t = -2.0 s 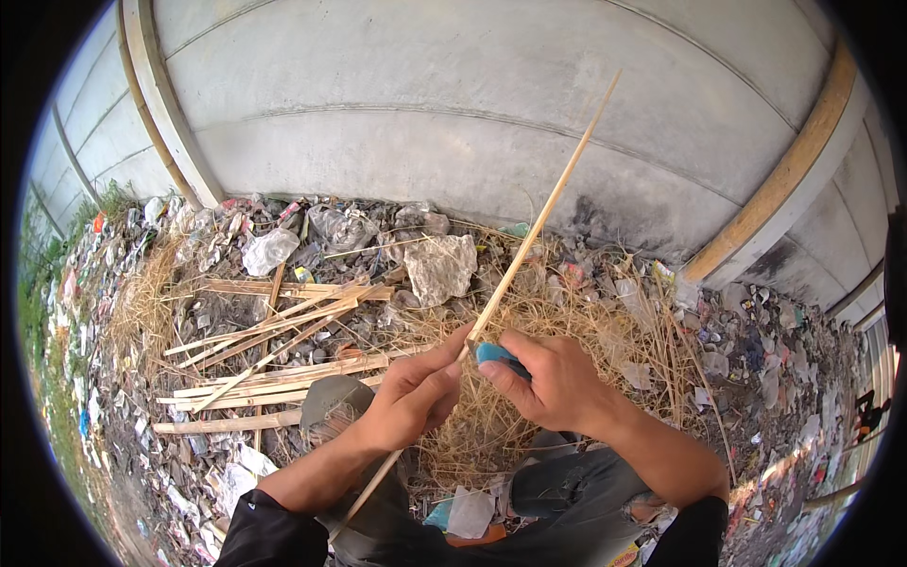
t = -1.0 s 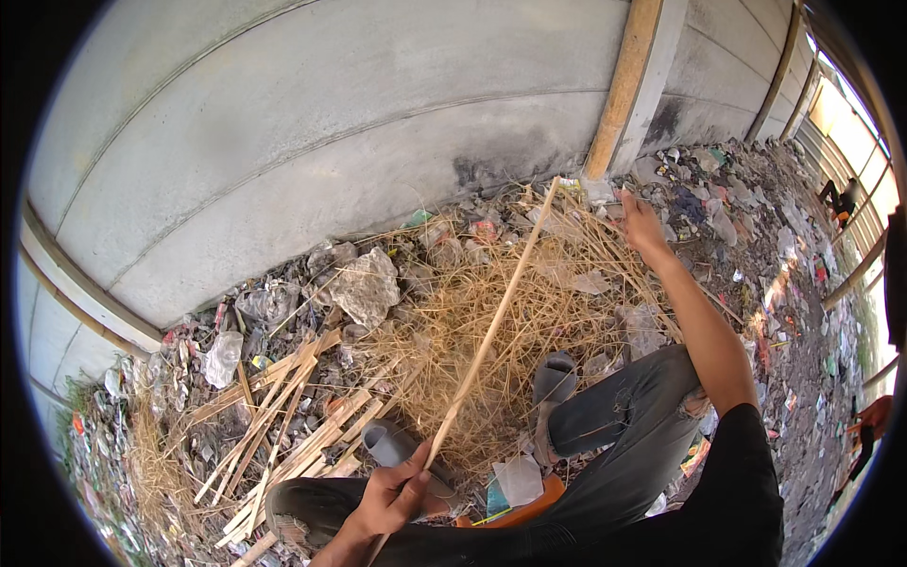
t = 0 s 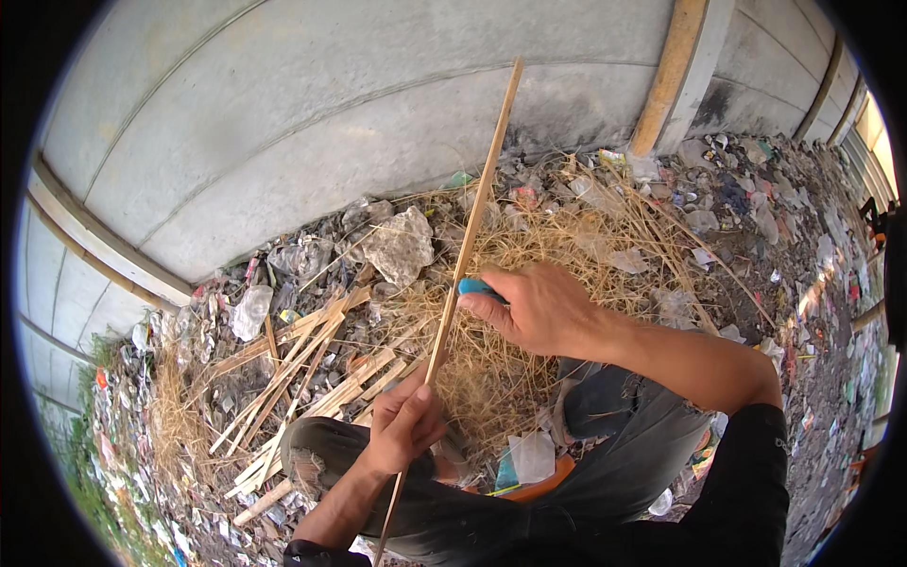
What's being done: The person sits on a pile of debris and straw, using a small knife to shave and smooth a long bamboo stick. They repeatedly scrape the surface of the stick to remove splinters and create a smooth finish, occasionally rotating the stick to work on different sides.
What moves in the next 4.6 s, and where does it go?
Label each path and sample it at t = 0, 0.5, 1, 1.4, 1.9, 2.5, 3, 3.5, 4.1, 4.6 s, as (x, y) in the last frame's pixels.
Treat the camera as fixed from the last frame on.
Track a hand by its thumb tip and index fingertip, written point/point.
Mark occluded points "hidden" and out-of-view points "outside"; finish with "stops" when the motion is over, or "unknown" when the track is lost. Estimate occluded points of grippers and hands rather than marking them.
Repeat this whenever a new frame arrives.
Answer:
long bamboo stick: (452, 299) (485, 333) (484, 318) (488, 313) (486, 313) (474, 312) (469, 302) (474, 301) (481, 299) (482, 297)
blue utility knife: (479, 289) (638, 164) (542, 219) (585, 184) (514, 261) (520, 221) (487, 292) (483, 306) (487, 318) (486, 329)
left hand: (425, 388)/(443, 356) (424, 438)/(443, 409) (442, 412)/(456, 373) (427, 426)/(450, 403) (434, 422)/(449, 398) (427, 422)/(441, 392) stops
right hand: (467, 303)/(497, 297) (634, 155)/(639, 184) (512, 218)/(528, 242) (578, 190)/(577, 207) (518, 259)/(549, 286) (517, 218)/(544, 258) (482, 287)/(515, 317) (481, 299)/(515, 326) (482, 307)/(513, 343) (482, 316)/(517, 352)

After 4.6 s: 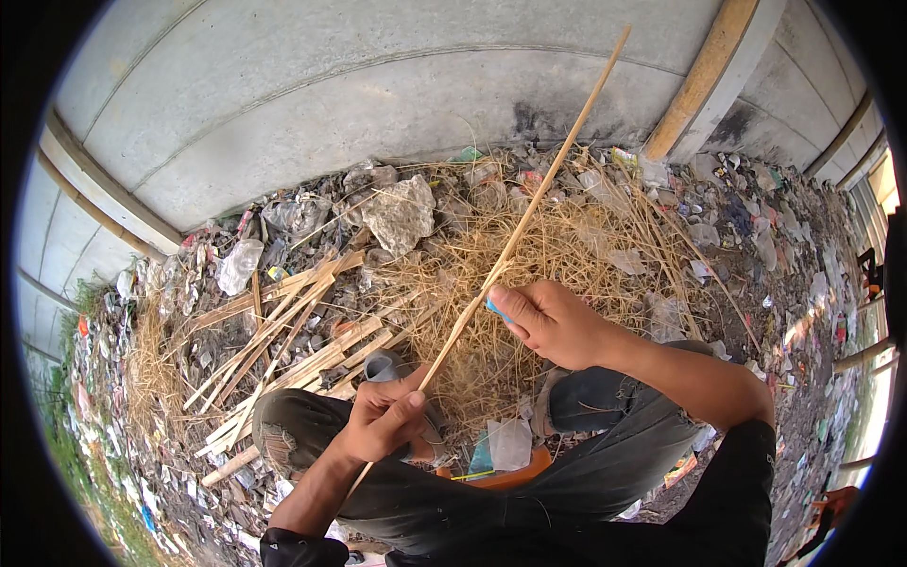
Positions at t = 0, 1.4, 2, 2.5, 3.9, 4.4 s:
long bamboo stick: (495, 274) (490, 270) (468, 269) (459, 275) (438, 281) (521, 270)
blue utility knife: (496, 308) (479, 315) (507, 297) (521, 283) (529, 268) (603, 169)
left hand: (418, 395)/(441, 364) (422, 384)/(444, 358) (424, 382)/(434, 345) (440, 376)/(423, 340) (407, 357)/(429, 326) (434, 390)/(464, 374)
right hand: (496, 293)/(524, 336) (482, 306)/(512, 336) (482, 307)/(493, 315) (473, 288)/(481, 296) (486, 289)/(489, 273) (575, 150)/(574, 178)

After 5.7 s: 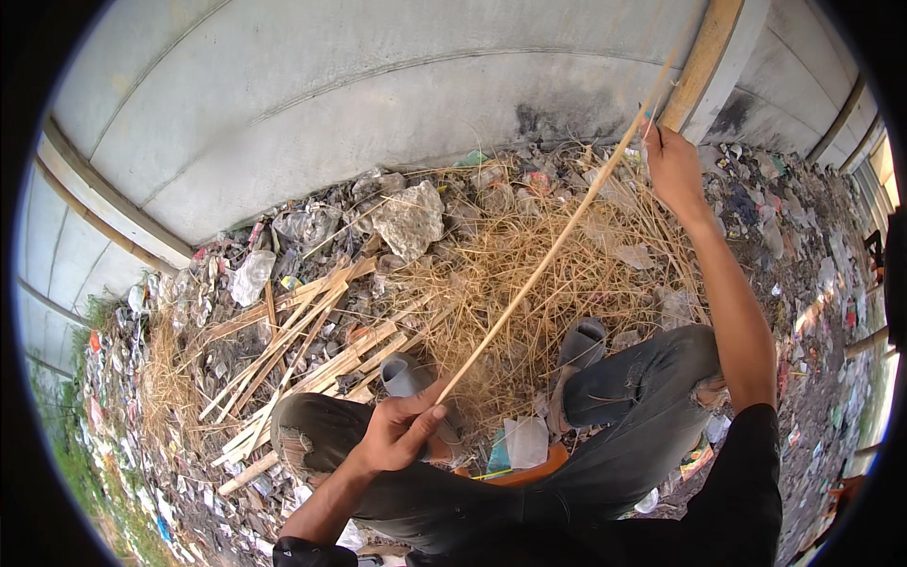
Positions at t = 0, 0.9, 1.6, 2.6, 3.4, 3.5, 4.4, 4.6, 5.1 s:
long bamboo stick: (553, 252) (499, 221) (485, 221) (504, 218) (524, 220) (523, 222) (515, 217) stops
blue utility knife: (649, 122) (489, 330) (524, 278) (518, 250) (503, 325) (497, 334) (499, 308) (547, 207) (523, 251)
left hand: (439, 414)/(449, 382) (458, 357)/(464, 321) (448, 368)/(451, 327) (451, 381)/(454, 341) (453, 385)/(459, 347) (453, 384)/(459, 345) (448, 385)/(449, 346) (450, 381)/(450, 340) (446, 390)/(449, 350)
right hand: (640, 123)/(652, 158) (479, 347)/(511, 331) (509, 291)/(537, 294) (502, 277)/(535, 271) (503, 306)/(535, 301) (498, 318)/(530, 309) (500, 292)/(533, 285) (531, 225)/(561, 228) (528, 233)/(559, 231)

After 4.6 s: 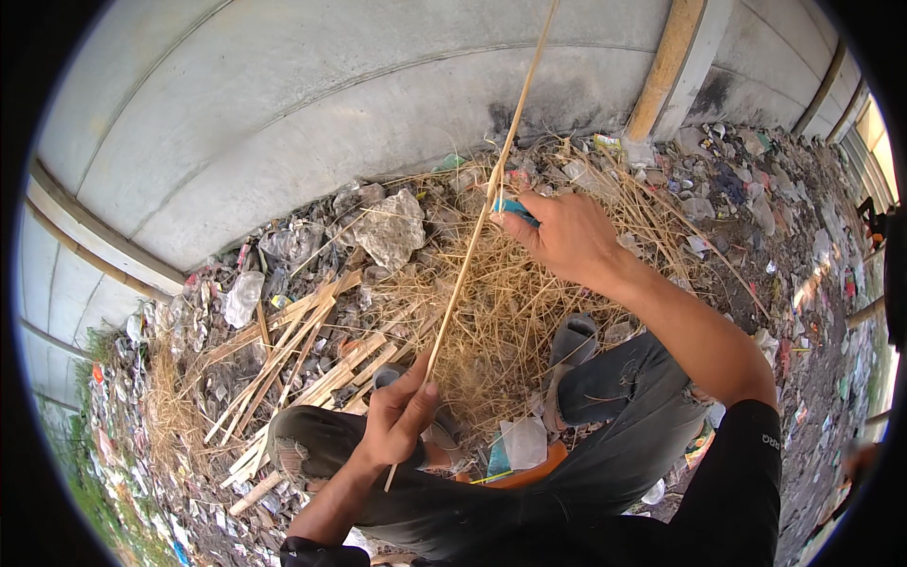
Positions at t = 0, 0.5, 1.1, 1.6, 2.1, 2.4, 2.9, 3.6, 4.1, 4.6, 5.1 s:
long bamboo stick: (482, 220) (483, 224) (476, 222) (471, 224) (479, 225) (480, 223) (496, 222) (512, 225) (517, 225) (523, 224) (596, 245)
blue utility knife: (514, 208) (494, 255) (550, 184) (497, 230) (479, 294) (472, 319) (473, 317) (510, 263) (552, 206) (540, 200) (477, 290)
left hand: (431, 391)/(429, 350) (428, 400)/(429, 360) (428, 392)/(429, 352) (435, 391)/(433, 357) (434, 390)/(432, 356) (436, 389)/(433, 356) (437, 395)/(430, 361) (449, 396)/(450, 361) (432, 396)/(447, 382) (435, 393)/(449, 376) (439, 414)/(463, 397)
right hand: (498, 228)/(532, 228) (497, 236)/(532, 230) (551, 194)/(561, 229) (497, 234)/(528, 246) (471, 305)/(502, 294) (471, 312)/(506, 304) (474, 300)/(503, 292) (478, 281)/(481, 280) (544, 212)/(545, 210) (542, 214)/(552, 231) (486, 280)/(514, 289)

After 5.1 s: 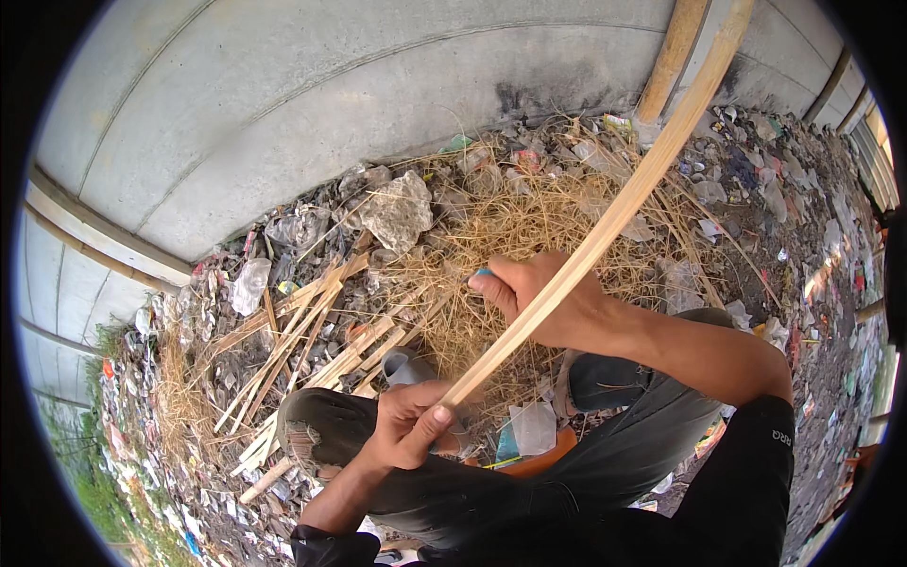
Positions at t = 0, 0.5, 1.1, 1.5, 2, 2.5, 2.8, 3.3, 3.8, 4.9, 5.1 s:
long bamboo stick: (609, 227) (518, 201) (535, 186) (526, 185) (532, 182) (524, 169) (520, 165) (489, 168) (505, 176) (485, 166) (515, 160)
blue utility knife: (485, 274) (582, 156) (537, 195) (552, 172) (571, 131) (473, 292) (473, 288) (462, 282) hidden (515, 213) (516, 173)
left hand: (446, 404)/(471, 386) (428, 384)/(448, 361) (439, 374)/(460, 356) (427, 382)/(451, 369) (434, 376)/(455, 357) (432, 366)/(454, 347) (429, 361)/(453, 343) (367, 363)/(450, 331) (346, 357)/(454, 331) (434, 350)/(452, 332) (435, 356)/(457, 337)
right hand: (494, 264)/(523, 272) (589, 139)/(592, 170) (541, 199)/(548, 215) (557, 161)/(557, 180) (565, 135)/(566, 171) (493, 249)/(505, 259) (484, 261)/(504, 269) (454, 300)/(478, 304) (446, 383)/(472, 381) (504, 224)/(532, 242) (510, 193)/(534, 214)

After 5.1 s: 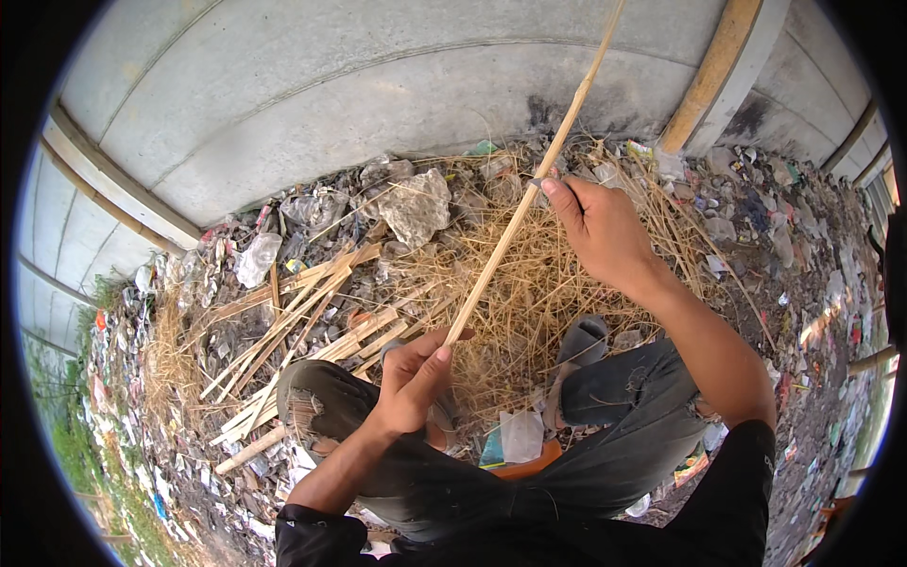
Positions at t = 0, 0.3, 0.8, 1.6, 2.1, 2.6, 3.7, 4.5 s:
long bamboo stick: (544, 170) (524, 172) (554, 165) (556, 165) (549, 174) (535, 172) (541, 174) (545, 167)
blue utility knife: (544, 183) (507, 216) (538, 191) (485, 304) (455, 334) (498, 333) (518, 222) (567, 140)
left hand: (444, 347)/(465, 332) (434, 340)/(464, 331) (434, 351)/(468, 342) (418, 337)/(468, 331) (364, 343)/(458, 323) (397, 357)/(449, 312) (453, 365)/(446, 330) (447, 363)/(445, 331)
right hand: (537, 201)/(556, 224) (512, 226)/(530, 247) (537, 210)/(544, 232) (492, 280)/(514, 292) (461, 340)/(494, 349) (464, 355)/(474, 348) (533, 219)/(551, 242) (572, 142)/(574, 175)

